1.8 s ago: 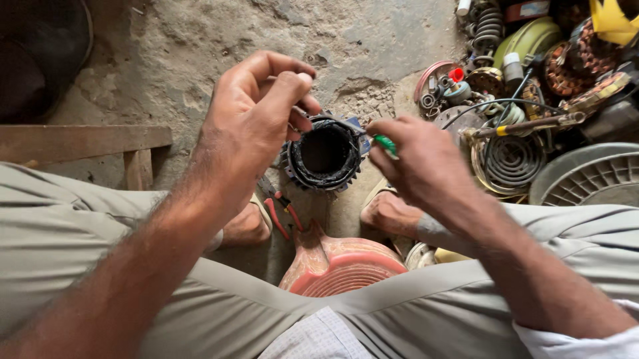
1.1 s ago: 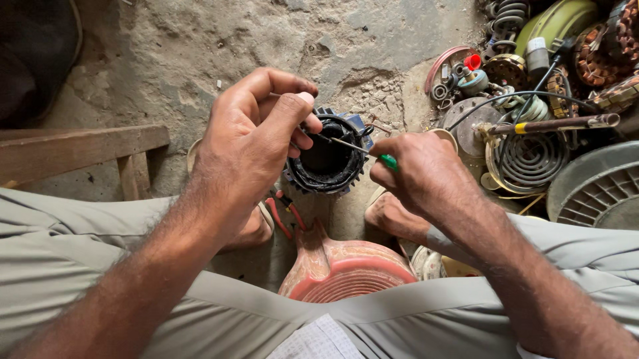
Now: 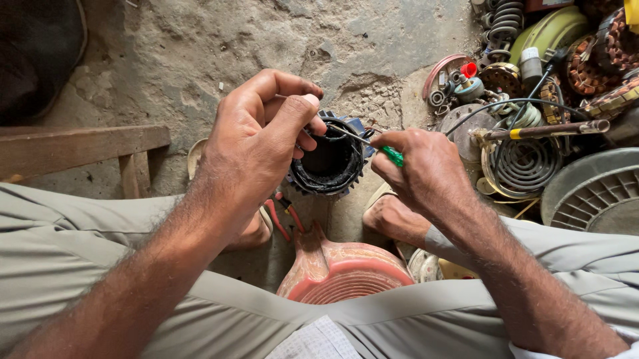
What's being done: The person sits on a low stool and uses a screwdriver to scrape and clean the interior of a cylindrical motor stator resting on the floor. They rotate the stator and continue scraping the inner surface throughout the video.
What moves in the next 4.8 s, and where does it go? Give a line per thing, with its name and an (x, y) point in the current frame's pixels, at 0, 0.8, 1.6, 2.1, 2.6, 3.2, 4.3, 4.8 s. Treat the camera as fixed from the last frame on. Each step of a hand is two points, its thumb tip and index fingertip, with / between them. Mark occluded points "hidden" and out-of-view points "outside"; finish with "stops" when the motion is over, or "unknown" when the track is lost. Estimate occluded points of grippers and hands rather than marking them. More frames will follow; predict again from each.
green-handled screwdriver: (369, 144) (362, 164) (348, 162) (346, 164) (337, 170) (339, 209) outside (636, 37)
left hand: (309, 99)/(319, 98) (315, 99)/(326, 101) (320, 105)/(326, 105) (328, 109)/(333, 107) (324, 103)/(330, 101) (320, 104)/(327, 100) (311, 136)/(305, 136) (314, 143)/(307, 141)
right hand: (376, 161)/(376, 146) (365, 180)/(364, 168) (350, 166)/(349, 189) (345, 166)/(349, 192) (339, 172)/(341, 198) (333, 206)/(327, 220) (627, 55)/(609, 66) (617, 58)/(601, 49)

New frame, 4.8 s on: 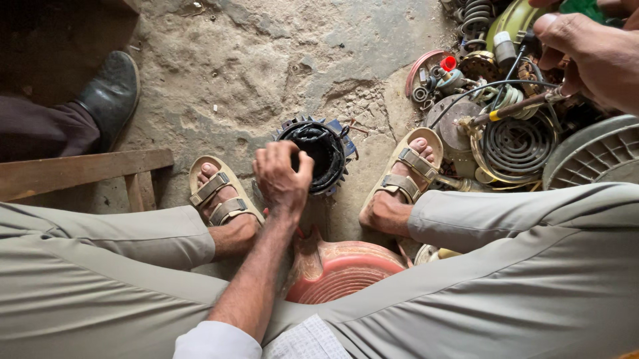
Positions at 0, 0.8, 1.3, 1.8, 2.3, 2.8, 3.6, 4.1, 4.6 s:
green-handled screwdriver: (569, 10) (582, 15) (599, 21) (597, 18) (596, 16) (594, 13) (584, 14) stops
left hand: (300, 151)/(294, 150) (298, 140)/(298, 134) (281, 118)/(276, 113) (304, 136)/(298, 130) (327, 146)/(320, 134) (323, 158)/(308, 142) (316, 104)/(318, 116) (294, 143)/(291, 136) (301, 155)/(296, 146)
right hand: (556, 31)/(543, 26) (553, 23)/(553, 63) (554, 26)/(550, 65) (555, 29)/(547, 61) (559, 24)/(552, 60) (571, 29)/(565, 71) (552, 27)/(548, 66) (546, 25)/(549, 62) (554, 23)/(541, 33)

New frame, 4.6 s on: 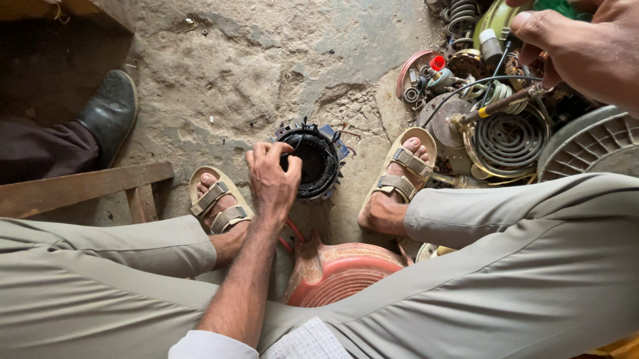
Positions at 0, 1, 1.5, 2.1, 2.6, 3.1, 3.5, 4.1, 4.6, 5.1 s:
green-handled screwdriver: (549, 7) (412, 86) (323, 168) (320, 147) (319, 127) (318, 153) (317, 152) (305, 139) (315, 184) (313, 168)
left hand: (290, 157)/(285, 149) (185, 89)/(181, 83) (161, 119)/(142, 91) (187, 135)/(163, 107) (191, 130)/(163, 107) (206, 137)/(188, 110) (197, 139)/(175, 116) (196, 129)/(175, 108) (216, 120)/(201, 97) (207, 131)/(193, 109)
right hand: (522, 16)/(511, 26) (410, 105)/(418, 87) (324, 181)/(322, 166) (327, 149)/(327, 148) (313, 119)/(319, 127) (324, 158)/(321, 158) (324, 153)/(325, 154) (306, 141)/(315, 151) (314, 188)/(317, 182) (313, 169)/(324, 179)

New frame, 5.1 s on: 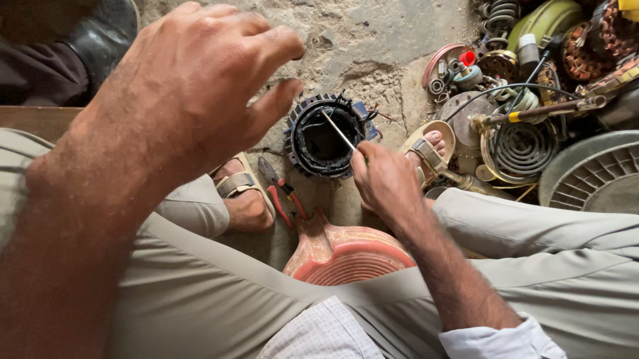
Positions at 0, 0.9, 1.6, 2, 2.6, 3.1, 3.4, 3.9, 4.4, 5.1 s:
green-handled screwdriver: (354, 151) (348, 158) (357, 151) (360, 138) (348, 157) (346, 157) (366, 153) (366, 127) (369, 118) (365, 124)
left hand: (295, 88)/(283, 59) (319, 97)/(309, 71) (312, 105)/(304, 80) (313, 110)/(301, 87) (312, 114)/(300, 93) (308, 115)/(294, 95) (308, 116)/(296, 97) (310, 119)/(299, 99) (310, 130)/(298, 103) (297, 154)/(290, 118)
right hand: (356, 151)/(362, 164) (352, 162)/(351, 177) (359, 156)/(359, 163) (373, 149)/(361, 140) (349, 158)/(345, 166) (346, 160)/(342, 170) (367, 161)/(366, 146) (372, 137)/(371, 126) (376, 129)/(376, 116) (369, 129)/(372, 126)

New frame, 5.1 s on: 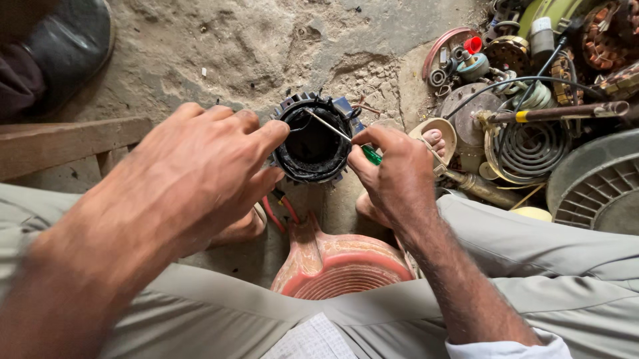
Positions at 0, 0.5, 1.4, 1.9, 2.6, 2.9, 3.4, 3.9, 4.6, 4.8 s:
green-handled screwdriver: (350, 141) (349, 178) (351, 207) (333, 228) (315, 204) (334, 177) (334, 178) (321, 181) (304, 189) (294, 192)
left hand: (270, 185)/(263, 145) (263, 163)/(254, 137) (266, 178)/(260, 158) (267, 176)/(260, 155) (271, 179)/(262, 153) (265, 173)/(260, 150) (267, 173)/(260, 151) (270, 176)/(264, 153) stops
right hand: (354, 147)/(359, 143) (354, 200)/(355, 177) (355, 215)/(356, 204) (327, 235)/(320, 235) (317, 198)/(308, 205) (335, 159)/(317, 170) (334, 163)/(314, 165) (311, 171)/(299, 169) (299, 193)/(294, 181) (278, 200)/(274, 187)

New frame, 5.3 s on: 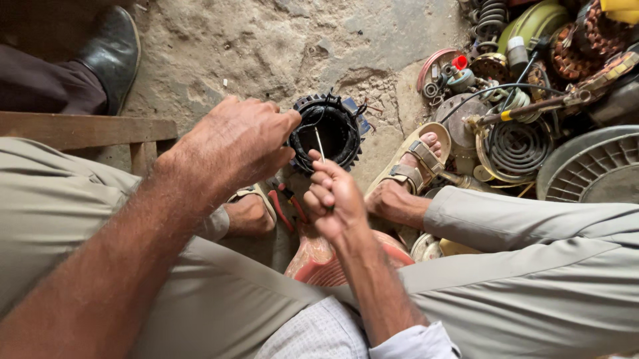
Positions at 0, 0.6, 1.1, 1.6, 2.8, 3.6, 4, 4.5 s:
green-handled screwdriver: (323, 165) (341, 198) (377, 158) (394, 152) (396, 150) (392, 150) (353, 158) (342, 164)
left hand: (288, 156)/(278, 136) (291, 169)/(287, 149) (312, 167)/(317, 133) (313, 153)/(318, 130) (310, 170)/(309, 161) (277, 127)/(262, 115) (264, 153)/(252, 135) (269, 178)/(268, 144)
right hand: (321, 163)/(316, 153) (337, 195)/(324, 184) (375, 169)/(363, 158) (396, 156)/(379, 148) (396, 156)/(380, 150) (392, 157)/(382, 149) (357, 179)/(357, 157) (347, 185)/(345, 167)

